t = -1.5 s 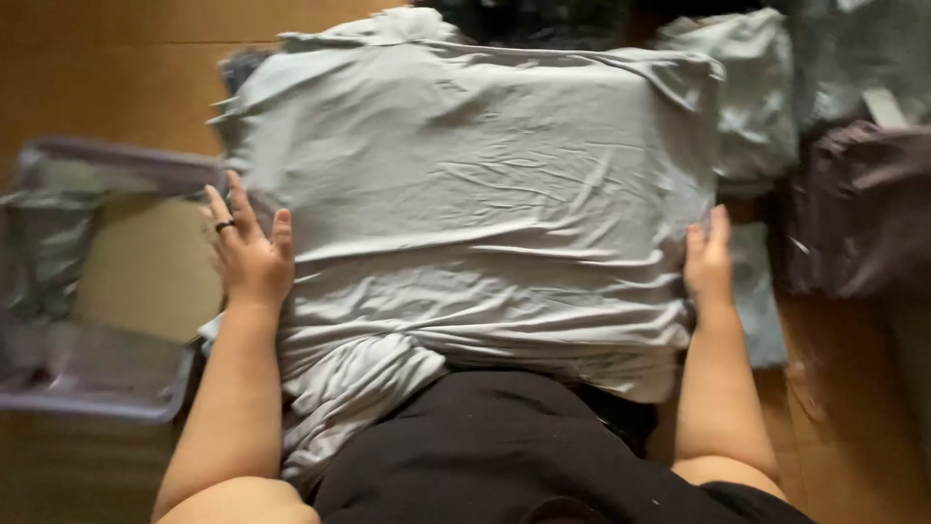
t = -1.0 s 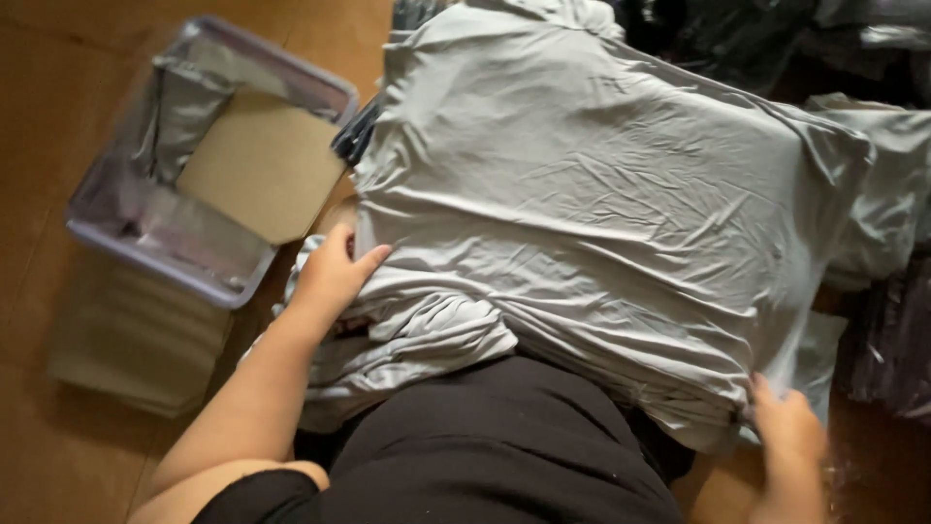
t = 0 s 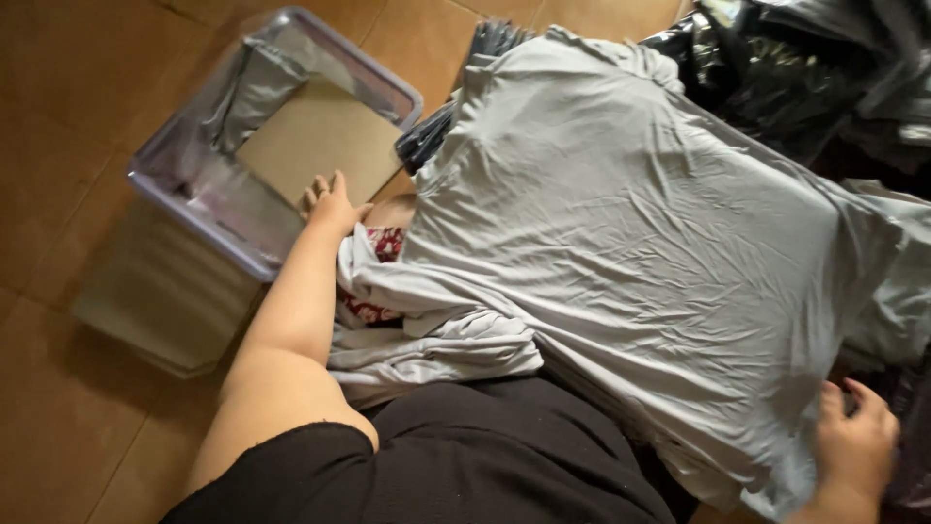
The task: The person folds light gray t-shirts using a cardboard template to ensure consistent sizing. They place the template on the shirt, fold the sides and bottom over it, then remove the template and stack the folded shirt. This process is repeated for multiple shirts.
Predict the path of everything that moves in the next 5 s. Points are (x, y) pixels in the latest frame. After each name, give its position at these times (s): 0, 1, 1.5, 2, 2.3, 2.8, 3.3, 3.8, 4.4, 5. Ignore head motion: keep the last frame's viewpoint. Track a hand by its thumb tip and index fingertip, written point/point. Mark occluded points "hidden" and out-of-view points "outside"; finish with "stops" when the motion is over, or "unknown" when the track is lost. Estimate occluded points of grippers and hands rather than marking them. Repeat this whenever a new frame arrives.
light gray long-sleeved shirt: (618, 255) (618, 255) (618, 255) (565, 246) (632, 243) (687, 211) (617, 272) (662, 247) (661, 269) (671, 262)
brown cardboard template: (323, 146) (382, 50) (545, 173) (779, 214) (750, 231) (635, 246) (653, 193) (556, 171) (636, 169) (636, 169)
left hand: (370, 204)/(334, 171) (421, 175)/(417, 159) (452, 221)/(426, 214) (435, 252)/(402, 256) (421, 249)/(394, 256) (423, 237)/(413, 252) (422, 263)/(417, 272) (431, 261)/(412, 272) (408, 306)/(399, 304) (393, 233)/(400, 242)
right hand: (830, 389)/(849, 385) (605, 251)/(595, 204) (607, 206)/(616, 200) (907, 275)/(865, 276) (726, 206)/(728, 197) (595, 345)/(602, 276) (676, 303)/(652, 262) (565, 261)/(536, 232) (512, 347)/(508, 296) (596, 352)/(609, 314)

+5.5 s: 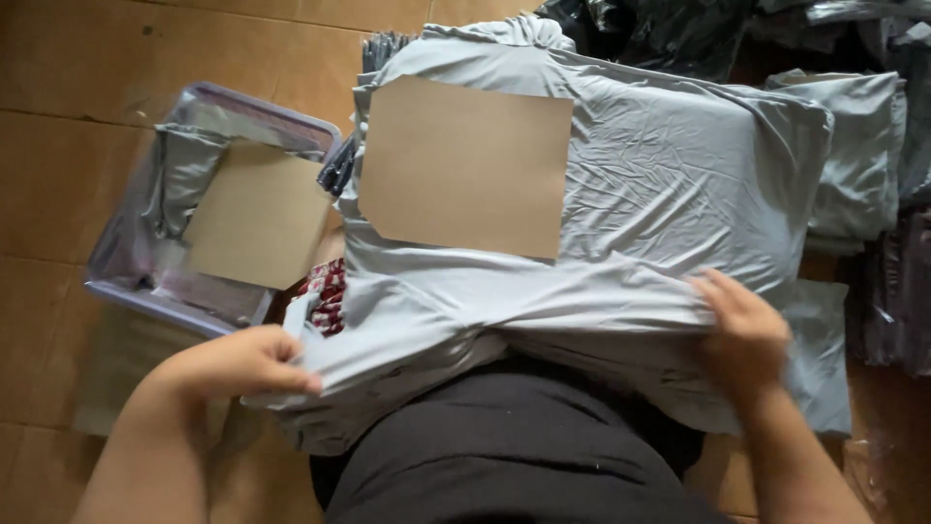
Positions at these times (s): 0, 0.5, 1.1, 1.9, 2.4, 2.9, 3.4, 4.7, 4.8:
light gray long-sleeved shirt: (589, 218) (600, 221) (581, 188) (574, 187) (569, 207) (567, 235) (565, 229) (575, 212) (576, 223)
left hand: (322, 387)/(278, 380) (377, 29)/(404, 50) (452, 175)/(457, 133) (436, 233)/(459, 194) (426, 257)/(453, 223) (456, 305)/(459, 242) (455, 186)/(458, 141) (435, 161)/(433, 124) (427, 152)/(433, 124)
right hand: (712, 305)/(696, 282) (863, 264)/(865, 248) (817, 238)/(847, 224) (739, 309)/(747, 248) (798, 307)/(775, 272) (783, 337)/(776, 278) (540, 152)/(544, 145) unknown

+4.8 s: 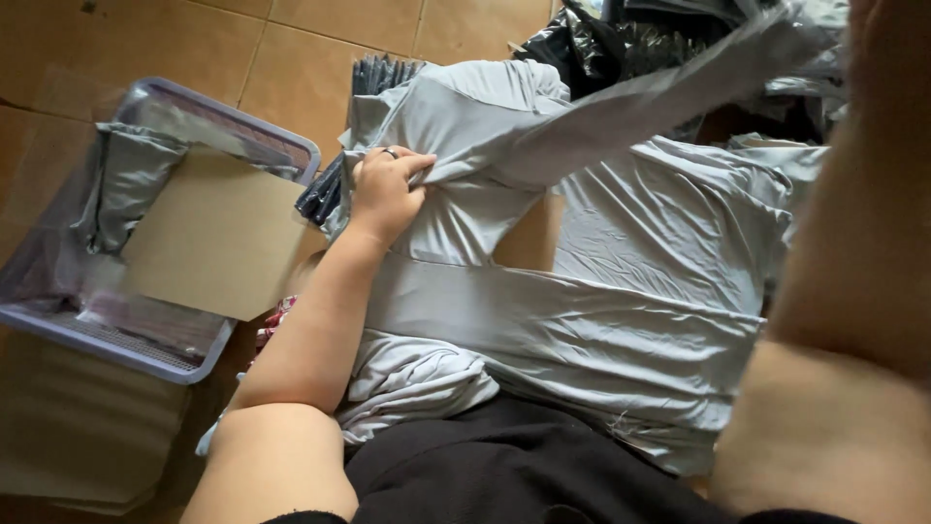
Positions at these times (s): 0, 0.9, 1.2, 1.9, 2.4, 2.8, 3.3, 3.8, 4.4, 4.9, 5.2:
light gray long-sleeved shirt: (567, 269) (571, 269) (571, 271) (572, 256) (555, 251) (552, 260) (548, 252) (557, 251) (553, 252) (558, 277) (554, 276)
left hand: (424, 190)/(433, 162) (421, 180)/(431, 162) (408, 187)/(431, 158) (421, 198)/(438, 202) (475, 202)/(452, 180) (476, 202)/(452, 176) (402, 56)/(397, 72) (424, 32)/(417, 43) (439, 49)/(432, 64) (387, 252)/(375, 269) (384, 255)/(360, 273)
right hand: outside (730, 130)/(735, 122) (860, 40)/(870, 26) (766, 282)/(753, 288) (559, 176)/(562, 176) (536, 190)/(545, 200) (540, 185)/(535, 192) (541, 184)/(536, 190) (518, 192)/(576, 143) (577, 233)/(587, 216) (744, 261)/(732, 248)

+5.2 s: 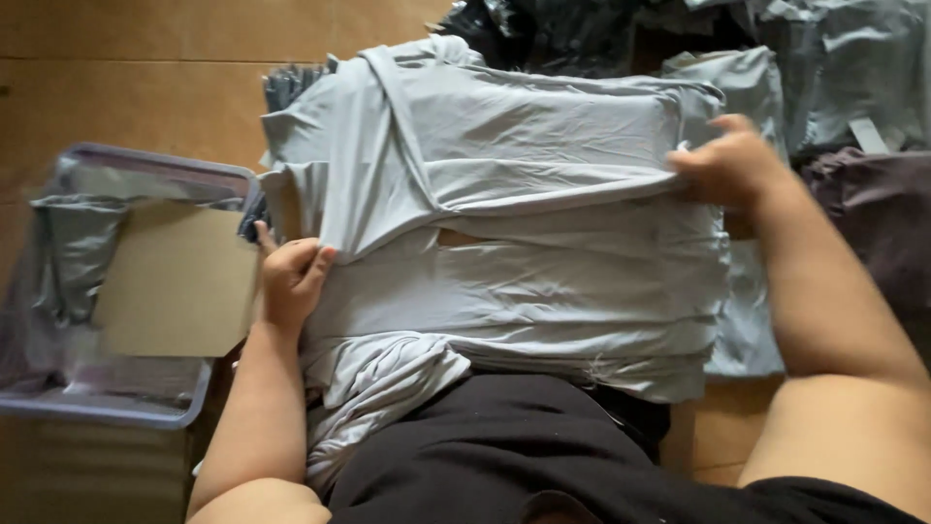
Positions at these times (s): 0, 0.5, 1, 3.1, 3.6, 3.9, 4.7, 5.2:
light gray long-sleeved shirt: (502, 233) (508, 236) (499, 238) (501, 255) (488, 253) (507, 259) (502, 262) (499, 256)
left hand: (328, 250)/(311, 273) (322, 251)/(312, 273) (317, 247)/(316, 265) (326, 254)/(333, 245) (413, 212)/(422, 186) (512, 288)/(519, 214) stops
right hand: (687, 174)/(672, 165) (748, 271)/(748, 243) (710, 214)/(710, 197) (803, 358)/(807, 360) (688, 232)/(692, 237) (722, 233)/(725, 237) (707, 223)/(697, 200) (726, 223)/(713, 219)

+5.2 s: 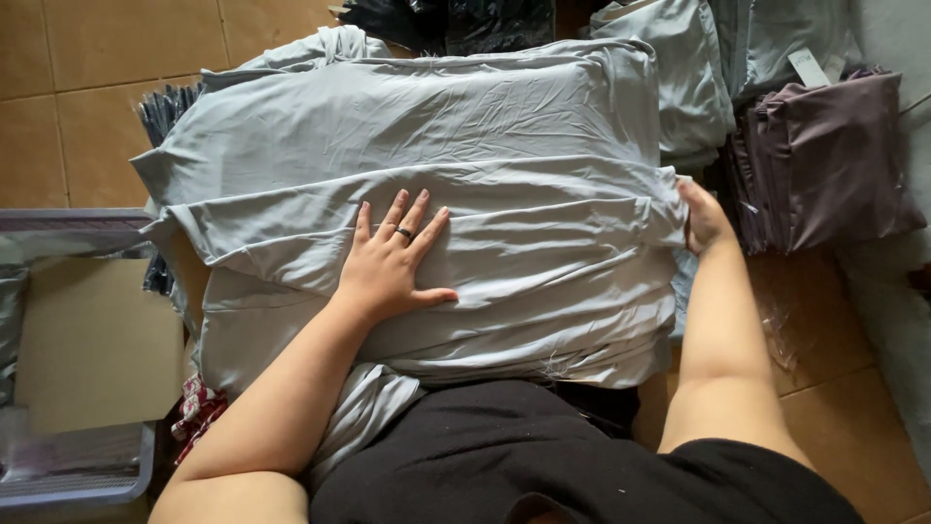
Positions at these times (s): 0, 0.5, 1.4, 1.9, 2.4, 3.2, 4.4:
light gray long-sleeved shirt: (444, 255) (451, 257) (436, 257) (416, 254) (365, 257) (327, 270) (426, 217)
left hand: (455, 298)/(446, 213) (455, 299)/(447, 214) (453, 298)/(447, 216) (540, 258)/(544, 195) (475, 231)/(461, 206) (206, 312)/(180, 271) (351, 290)/(274, 220)
right hand: (676, 181)/(664, 177) (675, 200)/(685, 187) (637, 215)/(650, 194) (617, 236)/(629, 222) (527, 332)/(514, 298) (443, 242)/(442, 220) (520, 265)/(540, 227)

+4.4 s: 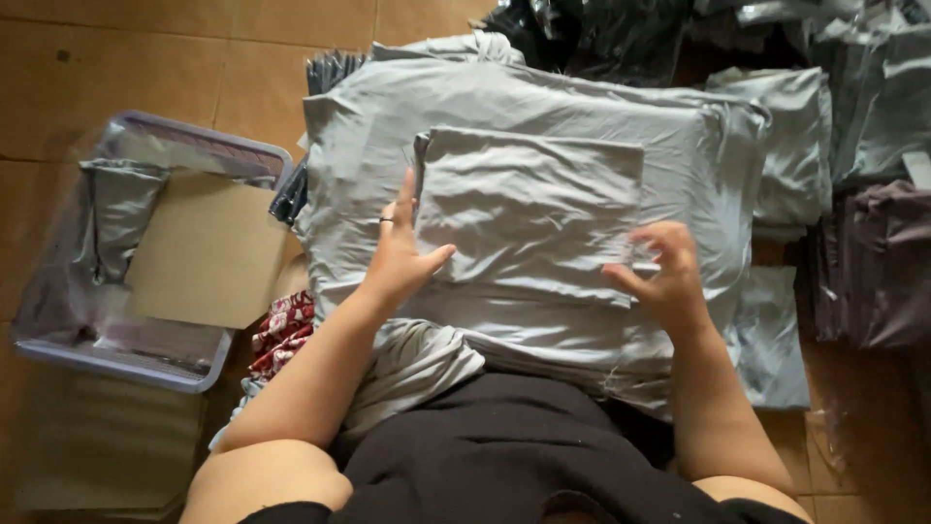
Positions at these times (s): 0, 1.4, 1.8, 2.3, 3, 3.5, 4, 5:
light gray long-sleeved shirt: (527, 211) (526, 216) (533, 216) (545, 215) (858, 295) (780, 343) (779, 320) (779, 320)
left hand: (452, 253)/(410, 174) (417, 145)/(395, 102) (381, 153)/(370, 115) (389, 157)/(376, 120) (394, 155)/(380, 125) (395, 154)/(378, 125) (408, 215)/(390, 166) (263, 279)/(232, 258)
right hand: (607, 273)/(635, 243) (639, 189)/(668, 155) (630, 201)/(636, 205) (623, 244)/(623, 228) (837, 361)/(830, 364) (764, 389)/(778, 408) (712, 240)/(726, 208) (727, 176)/(753, 155)

